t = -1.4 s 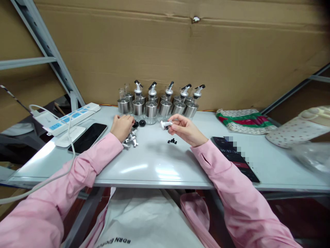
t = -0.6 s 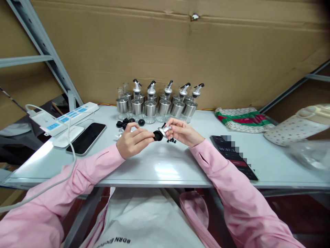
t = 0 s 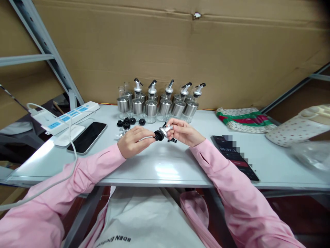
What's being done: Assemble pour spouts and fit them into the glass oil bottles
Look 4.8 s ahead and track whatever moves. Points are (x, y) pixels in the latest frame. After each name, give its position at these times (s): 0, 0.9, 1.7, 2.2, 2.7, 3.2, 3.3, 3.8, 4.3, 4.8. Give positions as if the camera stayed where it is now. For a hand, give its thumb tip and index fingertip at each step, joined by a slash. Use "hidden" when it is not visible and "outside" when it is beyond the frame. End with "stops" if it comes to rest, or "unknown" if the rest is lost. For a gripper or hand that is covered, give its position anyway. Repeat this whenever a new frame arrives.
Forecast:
silver pour spout body: (164, 130) (161, 135) (162, 141) (162, 141) (161, 144) (161, 144) (161, 144) (159, 137) (158, 138) (154, 135)
black rubber spout stopper: (159, 136) (156, 141) (158, 147) (158, 149) (158, 150) (158, 150) (158, 150) (157, 143) (156, 142) (155, 139)
left hand: (151, 141)/(155, 142) (155, 147)/(161, 130) (157, 154)/(166, 141) (159, 155)/(165, 143) (159, 156)/(164, 146) (158, 154)/(164, 145) (158, 154)/(164, 146) (154, 148)/(161, 134) (151, 144)/(160, 136) (151, 142)/(156, 136)
right hand: (173, 128)/(169, 126) (169, 131)/(165, 130) (167, 138)/(163, 136) (164, 138)/(161, 138) (164, 139)/(161, 139) (164, 139)/(160, 139) (163, 140)/(160, 139) (163, 135)/(159, 134) (160, 135)/(157, 133) (158, 135)/(156, 130)

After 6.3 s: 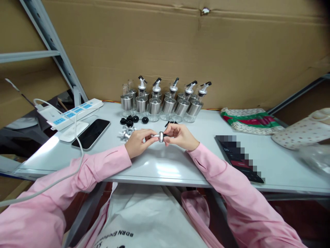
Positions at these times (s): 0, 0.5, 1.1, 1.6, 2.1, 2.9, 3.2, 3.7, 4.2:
silver pour spout body: (160, 136) (158, 134) (159, 135) (157, 138) (156, 138) (153, 141) stops
black rubber spout stopper: (165, 136) (162, 135) (160, 132) (157, 136) (156, 136) (153, 138) stops
left hand: (159, 139)/(158, 138) (156, 134)/(159, 136) (157, 138)/(155, 130) (159, 140)/(155, 133) (157, 140)/(155, 134) (155, 141)/(153, 135) (156, 142)/(153, 137) (152, 144)/(152, 137) (153, 144)/(153, 137)
right hand: (161, 143)/(166, 136) (167, 136)/(163, 130) (161, 138)/(164, 131) (160, 139)/(159, 133) (157, 142)/(159, 133) (156, 142)/(158, 134) (157, 143)/(158, 134) (157, 145)/(159, 136) (158, 145)/(159, 137)

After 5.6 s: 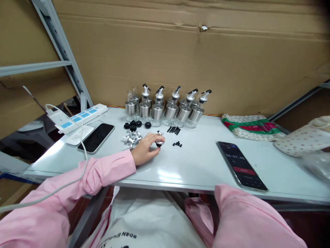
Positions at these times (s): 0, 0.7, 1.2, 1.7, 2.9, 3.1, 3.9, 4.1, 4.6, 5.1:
black rubber spout stopper: (159, 145) (158, 146) (155, 143) (156, 144) (152, 143) (152, 143) (151, 142) (151, 142) (152, 145) (152, 145)
black spout lever: (178, 131) (178, 131) (178, 131) (178, 131) (163, 139) (163, 139) (162, 138) (162, 139) (163, 144) (162, 144)
left hand: (159, 148)/(164, 143) (157, 149)/(164, 144) (155, 146)/(162, 140) (159, 147)/(160, 142) (159, 145)/(157, 135) (159, 145)/(158, 135) (158, 142)/(157, 134) (158, 142)/(157, 135) (157, 144)/(156, 142) (157, 146)/(155, 146)

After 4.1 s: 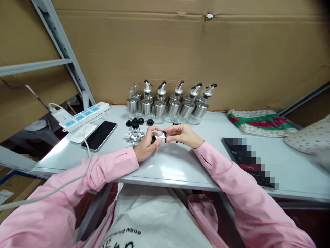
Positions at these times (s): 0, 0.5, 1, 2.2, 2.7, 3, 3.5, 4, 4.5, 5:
silver pour spout body: (161, 136) (162, 139) (162, 141) (165, 131) (167, 123) (177, 115) (188, 119) (178, 121) (176, 127) (177, 127)
black rubber spout stopper: (154, 139) (155, 142) (155, 142) (162, 133) (163, 124) (175, 116) (186, 124) (177, 130) (175, 135) (175, 135)
black spout lever: (165, 136) (166, 140) (165, 141) (172, 127) (175, 120) (182, 112) (191, 111) (184, 111) (180, 116) (178, 116)
steel-sleeved glass oil bottle: (132, 105) (132, 105) (132, 105) (132, 105) (132, 104) (128, 95) (164, 141) (167, 148) stops
left hand: (161, 138)/(160, 132) (160, 141)/(159, 139) (160, 143)/(158, 143) (152, 123)/(147, 117) (137, 110)/(130, 102) (142, 104)/(123, 90) (167, 156)/(162, 132) (168, 164)/(167, 139) (174, 163)/(172, 137) (175, 164)/(176, 141)
right hand: (167, 142)/(161, 132) (167, 144)/(164, 137) (166, 145)/(164, 138) (173, 127)/(169, 126) (176, 122)/(172, 119) (186, 112)/(184, 111) (196, 110)/(193, 112) (191, 109)/(186, 110) (182, 121)/(179, 117) (181, 129)/(168, 127)

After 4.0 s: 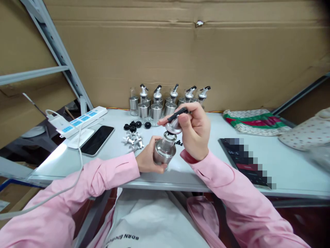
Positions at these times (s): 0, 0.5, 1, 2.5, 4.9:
silver pour spout body: (174, 124) (171, 130) (171, 130) (177, 130) (129, 91)
black spout lever: (177, 114) (174, 119) (171, 119) (180, 122) (128, 87)
steel-sleeved glass oil bottle: (164, 151) (165, 151) (166, 151) (166, 150) (130, 110)
left hand: (166, 167)/(164, 142) (171, 166)/(168, 140) (172, 167)/(173, 143) (171, 165)/(164, 143) (129, 119)/(130, 108)
right hand: (183, 113)/(179, 114) (175, 124)/(173, 120) (175, 132)/(163, 130) (178, 134)/(172, 129) (194, 112)/(187, 109)

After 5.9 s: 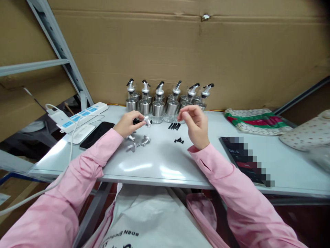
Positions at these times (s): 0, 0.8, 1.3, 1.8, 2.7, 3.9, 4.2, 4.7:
silver pour spout body: (147, 121) (164, 122) (164, 129) (158, 141) (162, 135) (161, 135) (162, 138) (162, 142)
small black spout plug: hidden hidden hidden hidden (167, 131) (167, 132) (169, 136) (170, 142)
left hand: (146, 123)/(144, 123) (157, 133)/(154, 128) (160, 140)/(162, 128) (159, 138)/(161, 138) (156, 138)/(161, 137) (154, 137)/(162, 138) (156, 138)/(160, 138) (158, 139)/(162, 139)
right hand: (184, 113)/(180, 113) (169, 123)/(170, 128) (167, 126)/(167, 130) (173, 132)/(172, 134) (168, 130)/(166, 129) (168, 134)/(167, 131) (169, 139)/(162, 131) (169, 150)/(167, 139)

